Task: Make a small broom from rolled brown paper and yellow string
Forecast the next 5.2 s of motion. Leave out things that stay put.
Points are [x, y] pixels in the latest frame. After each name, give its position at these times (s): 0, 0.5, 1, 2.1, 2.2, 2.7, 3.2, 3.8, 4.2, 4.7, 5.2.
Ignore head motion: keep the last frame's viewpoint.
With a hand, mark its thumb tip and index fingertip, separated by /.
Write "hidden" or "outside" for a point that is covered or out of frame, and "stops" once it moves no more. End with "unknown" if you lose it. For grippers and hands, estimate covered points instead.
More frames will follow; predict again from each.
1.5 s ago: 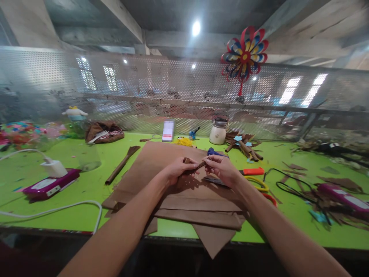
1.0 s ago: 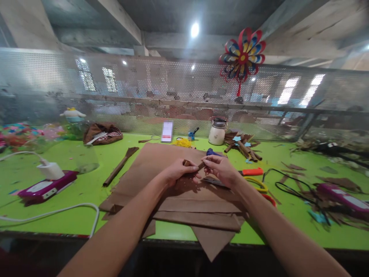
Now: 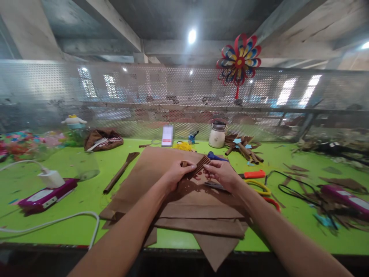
right hand: [205, 167]/[203, 168] [206, 167]/[204, 167] [208, 167]/[206, 164] [207, 166]/[205, 170] [207, 166]/[205, 170] [206, 166]/[205, 169] [206, 165]/[206, 169] [206, 164]/[205, 170] [206, 165]/[205, 169] [206, 165]/[204, 168] [208, 166]/[205, 159]

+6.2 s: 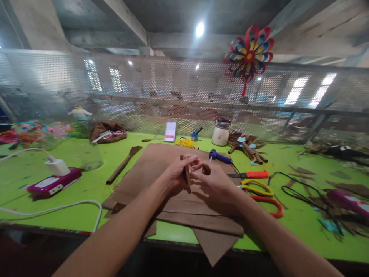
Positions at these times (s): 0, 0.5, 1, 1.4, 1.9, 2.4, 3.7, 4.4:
small creased brown paper piece: [187, 175] [198, 166] [198, 166] [199, 169] [198, 169] [202, 171] [206, 180] [207, 181]
fringed brown paper roll: [205, 169] [210, 167] [211, 166] [219, 158] [219, 161] stops
right hand: [198, 173]/[198, 170] [200, 171]/[206, 174] [205, 164]/[209, 171] [214, 162]/[210, 154] [208, 164]/[211, 167] [209, 167]/[207, 164] [211, 170]/[208, 166] [209, 165]/[212, 168]

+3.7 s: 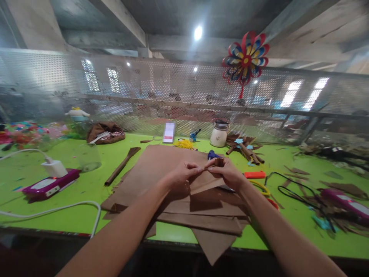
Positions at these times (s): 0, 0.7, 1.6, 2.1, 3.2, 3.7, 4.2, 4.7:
small creased brown paper piece: [205, 180] [206, 181] [206, 184] [207, 180] [204, 184] [206, 180] [204, 171] [201, 172]
fringed brown paper roll: [220, 162] [220, 161] [218, 165] [222, 161] [219, 164] [221, 162] [226, 157] [220, 163]
left hand: [205, 169]/[204, 174] [205, 169]/[202, 175] [204, 172]/[202, 177] [204, 174]/[198, 180] [201, 174]/[198, 179] [201, 174]/[195, 181] [199, 168]/[196, 173] [199, 163]/[201, 167]
right hand: [210, 170]/[207, 167] [208, 165]/[211, 168] [207, 171]/[210, 173] [211, 168]/[216, 170] [208, 167]/[214, 173] [210, 165]/[218, 170] [217, 160]/[210, 159] [210, 166]/[216, 175]

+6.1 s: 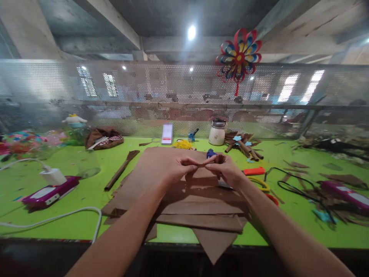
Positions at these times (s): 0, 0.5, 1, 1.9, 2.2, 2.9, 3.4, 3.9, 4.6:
small creased brown paper piece: [201, 170] [201, 177] [202, 182] [203, 178] [203, 179] [203, 184] [203, 183] [204, 184] [206, 180]
fringed brown paper roll: [220, 159] [218, 163] [218, 162] [217, 164] [217, 164] [214, 166] [214, 167] [214, 166] [219, 160]
left hand: [200, 168]/[199, 166] [199, 168]/[192, 179] [201, 171]/[193, 181] [201, 171]/[196, 179] unknown
right hand: [207, 167]/[205, 165] [206, 171]/[204, 169] [209, 172]/[204, 167] [205, 169]/[207, 171] [205, 169]/[206, 171] [203, 170]/[208, 175] [203, 173]/[203, 174] [203, 171]/[208, 176] [208, 168]/[212, 169]

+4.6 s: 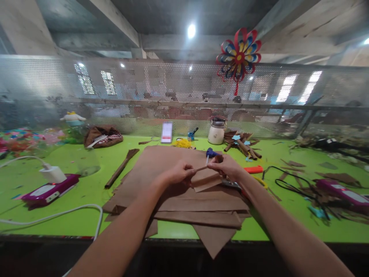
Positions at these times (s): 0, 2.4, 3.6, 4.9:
small creased brown paper piece: [205, 178] [208, 188] [199, 175] [200, 183]
left hand: [199, 172]/[192, 178] [199, 181]/[197, 182] [196, 168]/[197, 167] [201, 173]/[194, 180]

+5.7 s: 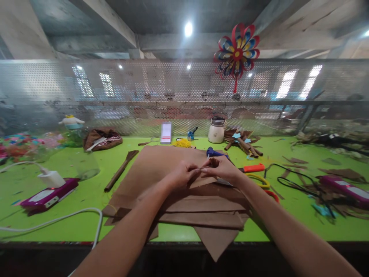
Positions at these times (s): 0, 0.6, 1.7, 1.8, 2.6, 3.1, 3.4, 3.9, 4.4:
small creased brown paper piece: [202, 178] [203, 177] [206, 173] [205, 173] [195, 170] [204, 186] [199, 172] [201, 169] [201, 173]
fringed brown paper roll: [214, 163] [217, 160] [222, 155] [222, 154] [217, 162] [213, 167] [217, 160] stops
left hand: [201, 171]/[196, 179] [201, 170]/[194, 179] [200, 170]/[194, 173] [198, 169]/[193, 172] [201, 174]/[205, 180] [201, 169]/[199, 171] [196, 162]/[194, 162] [196, 165]/[199, 162] [198, 168]/[198, 165]
right hand: [203, 171]/[203, 170] [205, 168]/[207, 169] [210, 163]/[214, 164] [211, 162]/[214, 163] [208, 172]/[206, 170] [203, 174]/[205, 178] [205, 167]/[202, 163] [206, 166]/[204, 161] [206, 167]/[202, 165]

